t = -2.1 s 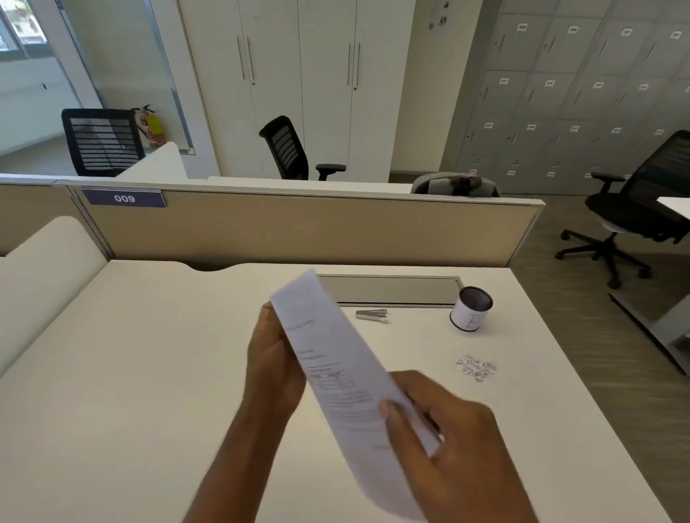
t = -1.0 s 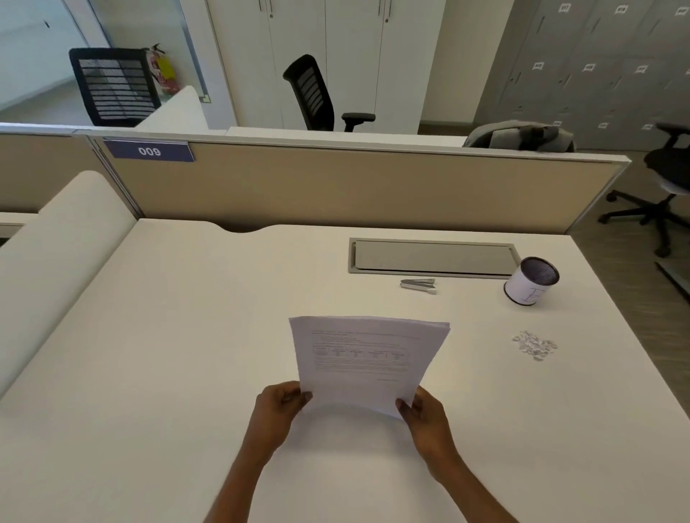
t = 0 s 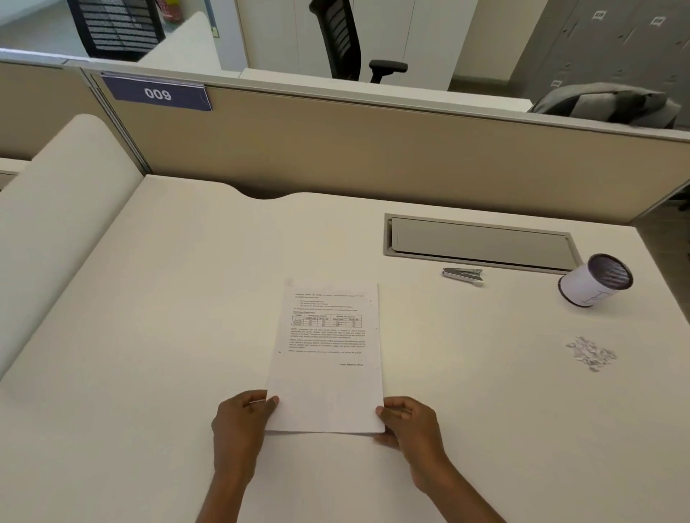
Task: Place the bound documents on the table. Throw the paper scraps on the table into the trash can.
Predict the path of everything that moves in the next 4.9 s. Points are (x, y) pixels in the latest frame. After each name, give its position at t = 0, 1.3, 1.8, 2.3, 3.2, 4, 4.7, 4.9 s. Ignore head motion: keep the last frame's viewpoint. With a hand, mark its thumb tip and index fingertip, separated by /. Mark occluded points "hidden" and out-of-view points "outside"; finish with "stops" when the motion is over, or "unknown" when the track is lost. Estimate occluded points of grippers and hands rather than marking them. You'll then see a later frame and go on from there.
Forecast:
bound printed documents: (328, 354) (329, 255) stops
small pinch of paper scraps: hidden hidden hidden hidden hidden (594, 358) (600, 272) (604, 277)
left hand: (275, 396)/(272, 393) (277, 285)/(275, 280) (279, 292)/(269, 284) (361, 341)/(341, 317) (564, 379)/(548, 345) (563, 378)/(541, 347) stops
right hand: (379, 413)/(381, 408) (372, 303)/(373, 298) (399, 304)/(396, 306) (435, 347)/(444, 319) (613, 381)/(644, 350) (620, 362)/(615, 355) (627, 272)/(622, 265) (637, 269)/(629, 258)

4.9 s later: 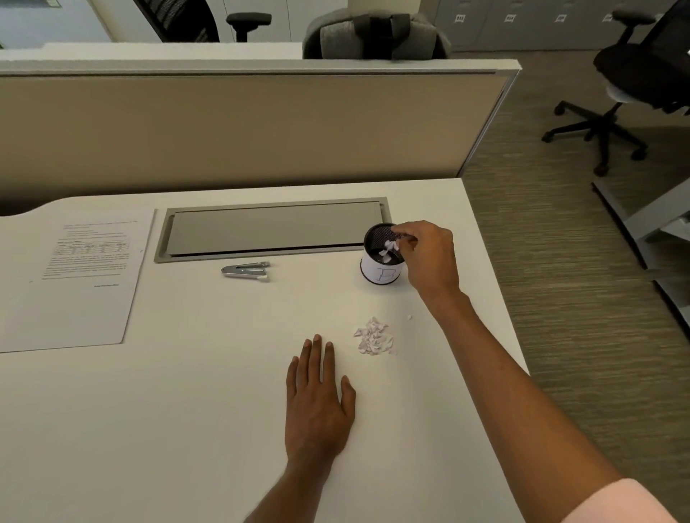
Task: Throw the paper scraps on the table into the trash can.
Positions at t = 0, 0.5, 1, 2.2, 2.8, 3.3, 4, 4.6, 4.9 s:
large bunch of paper scraps: (374, 336) (374, 336) (370, 343) (383, 246) (384, 258) stops
few white paper scraps: hidden hidden hidden (368, 342) (368, 342) (368, 342) (363, 335) (392, 356) (401, 320)
right hand: (406, 239)/(400, 226) (428, 320)/(427, 300) (368, 353)/(363, 328) (394, 240)/(387, 231) (396, 315)/(406, 294) (399, 352)/(407, 319) (368, 337)/(369, 307) (419, 378)/(396, 359) (408, 327)/(404, 319)

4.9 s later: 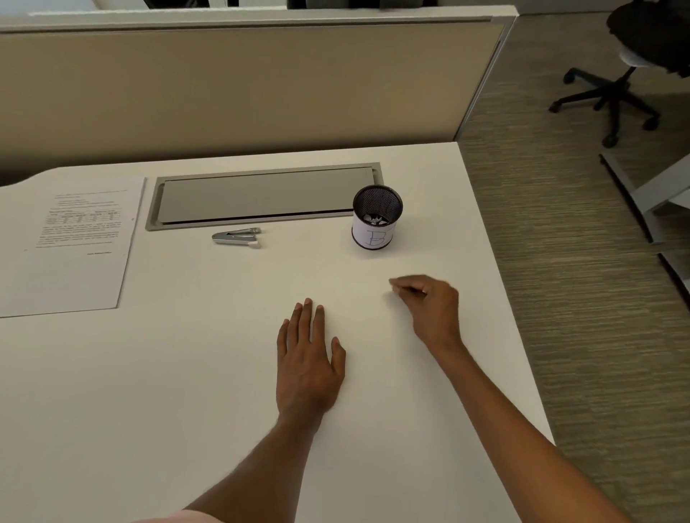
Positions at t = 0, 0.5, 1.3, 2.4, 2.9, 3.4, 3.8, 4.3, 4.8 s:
few white paper scraps: (392, 284) (376, 209) (374, 219) (374, 219) (374, 219) (374, 219) (374, 219) (374, 219) hidden
right hand: (398, 289)/(394, 281) (380, 192)/(379, 182) (399, 313)/(396, 303) (400, 309)/(391, 310) (416, 328)/(399, 321) (389, 195)/(388, 201) (384, 196)/(381, 200) (393, 203)/(388, 200) (382, 328)/(390, 304)

